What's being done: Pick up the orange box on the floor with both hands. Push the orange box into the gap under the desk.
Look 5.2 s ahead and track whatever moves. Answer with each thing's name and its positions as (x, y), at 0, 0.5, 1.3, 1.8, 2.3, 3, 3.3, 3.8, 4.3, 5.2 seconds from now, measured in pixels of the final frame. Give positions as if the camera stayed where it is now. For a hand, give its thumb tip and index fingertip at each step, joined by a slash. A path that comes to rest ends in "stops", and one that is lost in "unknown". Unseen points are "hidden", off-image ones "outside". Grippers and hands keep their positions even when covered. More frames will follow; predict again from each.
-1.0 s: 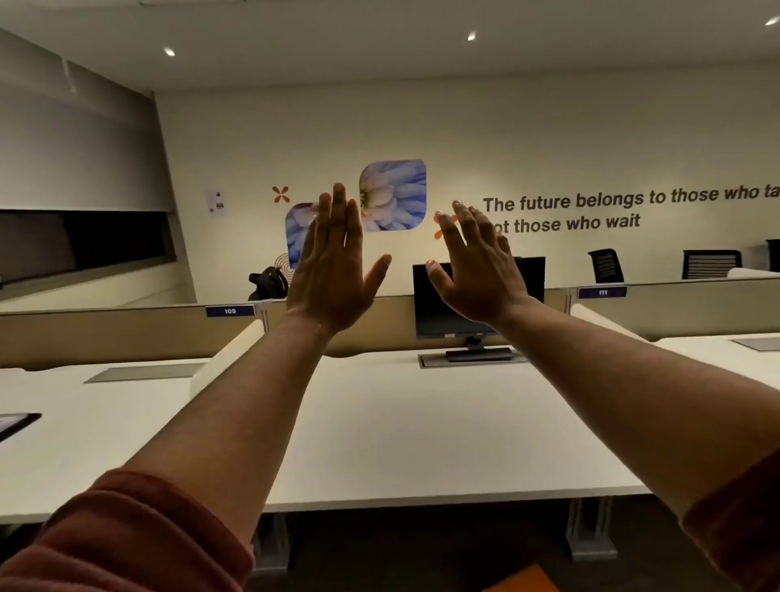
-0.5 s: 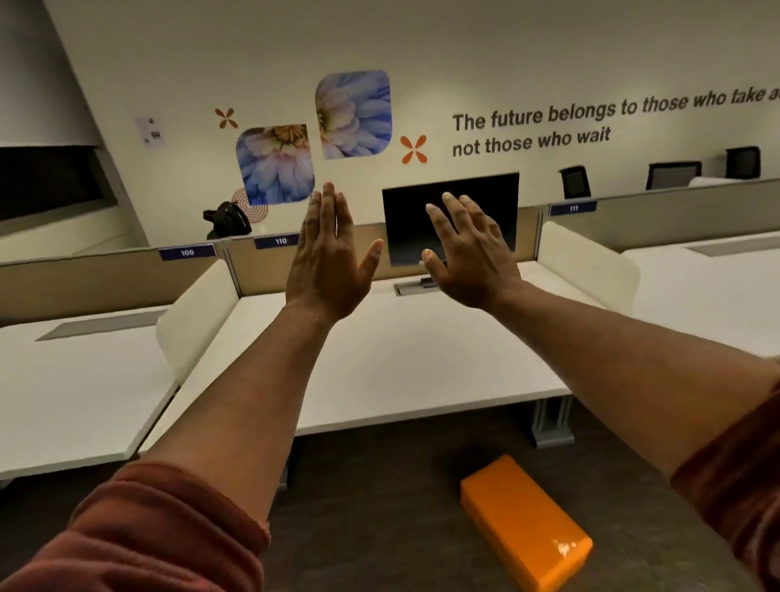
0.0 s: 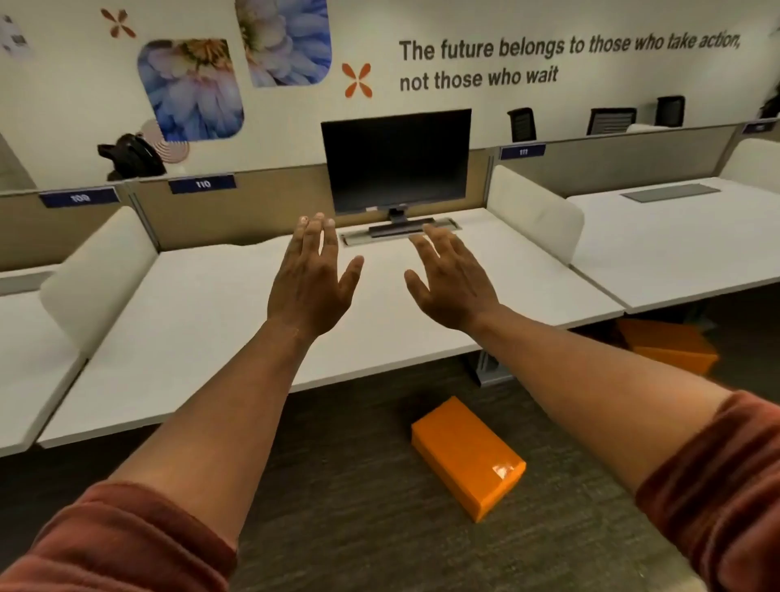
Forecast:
orange box with lid: (468, 455) (468, 455) (468, 455) (468, 455) (460, 454) (454, 454) (444, 454) (392, 451) (381, 471) (312, 466)
left hand: (358, 257)/(328, 220) (423, 312)/(414, 305) (464, 426)/(456, 425) (455, 459)/(451, 454) (458, 485)/(451, 487) (451, 477)/(445, 485) (430, 473)/(427, 478) (371, 470)/(376, 474) (360, 491)/(357, 492) (291, 494)/(294, 498)
right hand: (409, 272)/(416, 238) (457, 326)/(462, 339) (500, 424)/(506, 428) (491, 452)/(495, 443) (494, 470)/(515, 459) (489, 469)/(497, 471) (475, 473)/(478, 476) (421, 466)/(428, 467) (408, 488)/(414, 491) (341, 479)/(347, 475)

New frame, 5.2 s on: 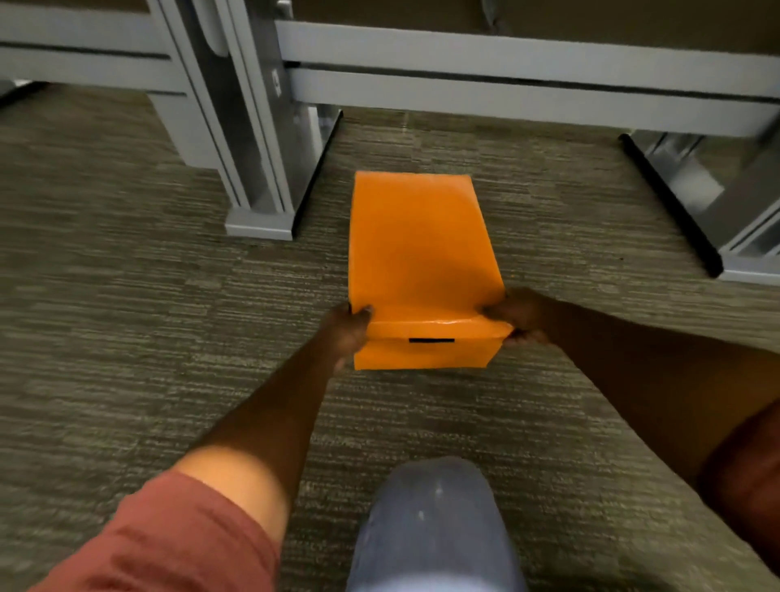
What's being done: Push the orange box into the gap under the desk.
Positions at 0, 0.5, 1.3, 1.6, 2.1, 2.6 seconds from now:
orange box with lid: (424, 267) (367, 251) (348, 258) (347, 257) (336, 238) (330, 243)
left hand: (370, 304)/(374, 312) (309, 276)/(311, 279) (297, 271)/(287, 297) (301, 268)/(285, 306) (299, 256)/(273, 265) (298, 276)/(256, 271)
right hand: (476, 313)/(485, 314) (410, 288)/(419, 293) (386, 273)/(392, 280) (385, 271)/(396, 280) (366, 263)/(369, 263) (356, 277)/(361, 277)

